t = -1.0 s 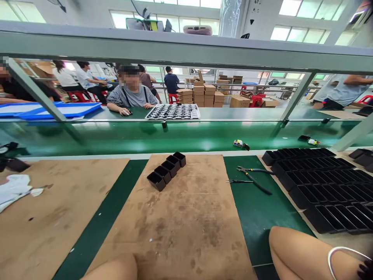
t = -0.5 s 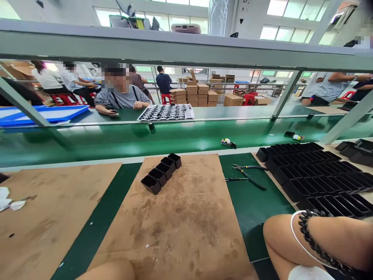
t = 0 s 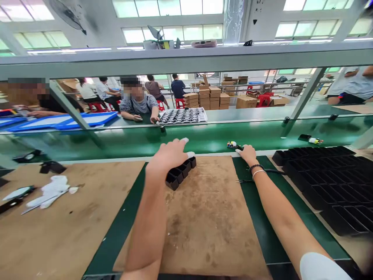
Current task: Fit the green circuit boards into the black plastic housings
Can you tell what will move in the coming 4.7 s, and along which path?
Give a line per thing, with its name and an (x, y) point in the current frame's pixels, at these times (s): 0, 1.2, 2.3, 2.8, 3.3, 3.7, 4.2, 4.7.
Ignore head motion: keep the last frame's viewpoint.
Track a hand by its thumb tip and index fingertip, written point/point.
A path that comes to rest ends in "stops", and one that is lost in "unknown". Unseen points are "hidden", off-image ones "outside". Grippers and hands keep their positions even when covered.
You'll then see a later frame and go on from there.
black plastic housing: (191, 162) (204, 165) (208, 176) (219, 177) (217, 176) (217, 183) (218, 178) (215, 175)
green circuit board with black lid: (233, 145) (235, 167) (243, 154) (228, 166) (232, 160) (234, 157) (221, 168) (218, 175)
left hand: (188, 153)/(185, 144) (213, 170)/(205, 162) (223, 181)/(211, 168) (224, 184)/(217, 165) (225, 181)/(215, 171) (218, 193)/(212, 179) (218, 187)/(217, 171) (215, 182)/(216, 164)
right hand: (238, 148)/(240, 146) (231, 169)/(233, 165) (242, 159)/(237, 157) (226, 176)/(231, 161) (232, 166)/(233, 162) (236, 162)/(233, 160) (220, 179)/(224, 165) (218, 182)/(219, 169)

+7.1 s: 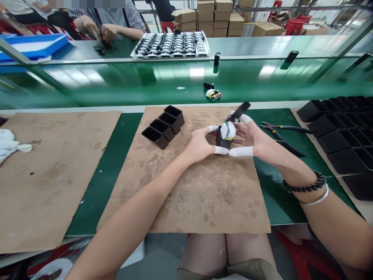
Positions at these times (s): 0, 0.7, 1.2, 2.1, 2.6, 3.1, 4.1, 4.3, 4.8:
black plastic housing: (223, 139) (223, 148) (214, 144) (209, 141) hidden (263, 119) hidden hidden hidden
green circuit board with black lid: (228, 131) (233, 145) (227, 136) (225, 132) hidden hidden hidden hidden hidden
green circuit board with black lid: (213, 94) (213, 94) (213, 94) (213, 94) (156, 90) (150, 82) (211, 120) stops
left hand: (229, 151)/(224, 134) (230, 161)/(231, 136) (228, 155)/(226, 135) (222, 146)/(220, 132) (168, 101)/(144, 85) (162, 84)/(127, 59) (215, 143)/(215, 128) (224, 148)/(214, 119) (225, 145)/(211, 122)
right hand: (224, 151)/(224, 118) (240, 125)/(239, 123) (242, 131)/(236, 125) (227, 140)/(226, 134) (226, 133)/(221, 125) (221, 141)/(218, 136) (220, 148)/(217, 140) (224, 136)/(227, 131) (223, 138)/(215, 136)

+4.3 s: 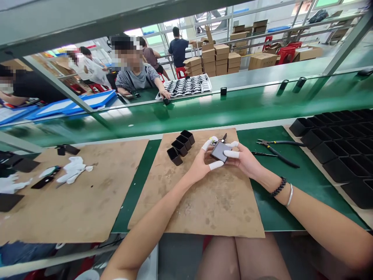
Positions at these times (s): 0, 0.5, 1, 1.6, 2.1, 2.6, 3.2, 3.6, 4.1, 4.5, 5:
black plastic housing: (221, 152) (202, 152) (200, 148) (183, 153) (227, 112) (208, 120) stops
black plastic housing: (187, 138) (187, 138) (187, 138) (187, 138) (187, 138) (187, 138) (203, 140) (210, 152) (223, 156) (220, 157) (217, 156)
green circuit board with black lid: (214, 142) (214, 142) (214, 142) (214, 142) (214, 142) (210, 141) (213, 140) (223, 142) (236, 138) (227, 155) (225, 157)
left hand: (224, 162)/(215, 140) (223, 160)/(211, 143) (218, 154)/(210, 145) (219, 158)/(211, 144) (193, 142)/(184, 130) (193, 139)/(186, 127) (202, 147)/(202, 130) (219, 162)/(213, 147) (228, 168)/(225, 147) (226, 166)/(223, 146) (223, 163)/(224, 143)
right hand: (223, 153)/(225, 149) (223, 154)/(216, 154) (223, 148)/(227, 152) (222, 150)/(216, 149) (229, 109)/(232, 106) (217, 144)/(206, 144) (215, 143)/(215, 137) (225, 145)/(222, 142) (239, 143)/(237, 139) (226, 171)/(230, 145) (224, 172)/(227, 149)

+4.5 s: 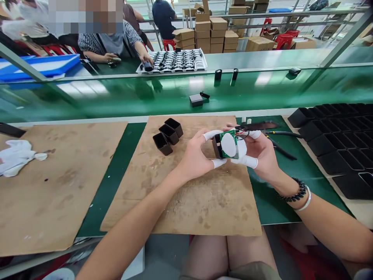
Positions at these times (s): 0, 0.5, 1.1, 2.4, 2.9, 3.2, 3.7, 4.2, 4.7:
green circuit board with black lid: (230, 145) (227, 147) (225, 148) stops
right hand: (229, 164)/(234, 133) (225, 166)/(230, 137) (224, 164)/(226, 138) (223, 163)/(226, 139) (223, 165)/(227, 136) (225, 167)/(228, 139) stops

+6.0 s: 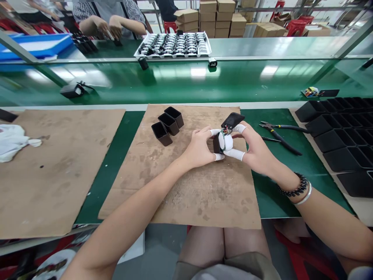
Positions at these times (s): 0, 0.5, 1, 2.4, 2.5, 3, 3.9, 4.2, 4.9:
green circuit board with black lid: (226, 142) (229, 138) (227, 141) (225, 132) (225, 132) (225, 131) hidden hidden hidden
left hand: (223, 155)/(225, 136) (225, 153)/(228, 129) (224, 155)/(227, 131) (225, 145)/(220, 127) (226, 145)/(221, 127) (227, 146)/(221, 133) (199, 134)/(205, 120) (199, 132)/(205, 121) (220, 136)/(223, 130)
right hand: (224, 150)/(223, 134) (226, 152)/(230, 126) (223, 154)/(226, 125) (227, 140)/(222, 132) (227, 139)/(222, 132) (227, 139)/(221, 136) (221, 146)/(218, 138) (221, 146)/(215, 139) (220, 144)/(215, 138)

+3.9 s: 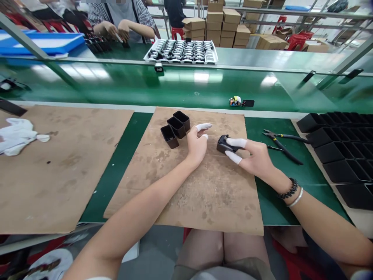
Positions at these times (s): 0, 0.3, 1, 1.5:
black plastic housing: (225, 145) (223, 145) (225, 144) (230, 138)
left hand: (205, 137)/(211, 124) (205, 135)/(211, 124) (227, 140)/(229, 134) (228, 126)/(229, 110)
right hand: (227, 150)/(224, 143) (227, 150)/(222, 143) (225, 148)/(220, 142) (229, 143)/(226, 135)

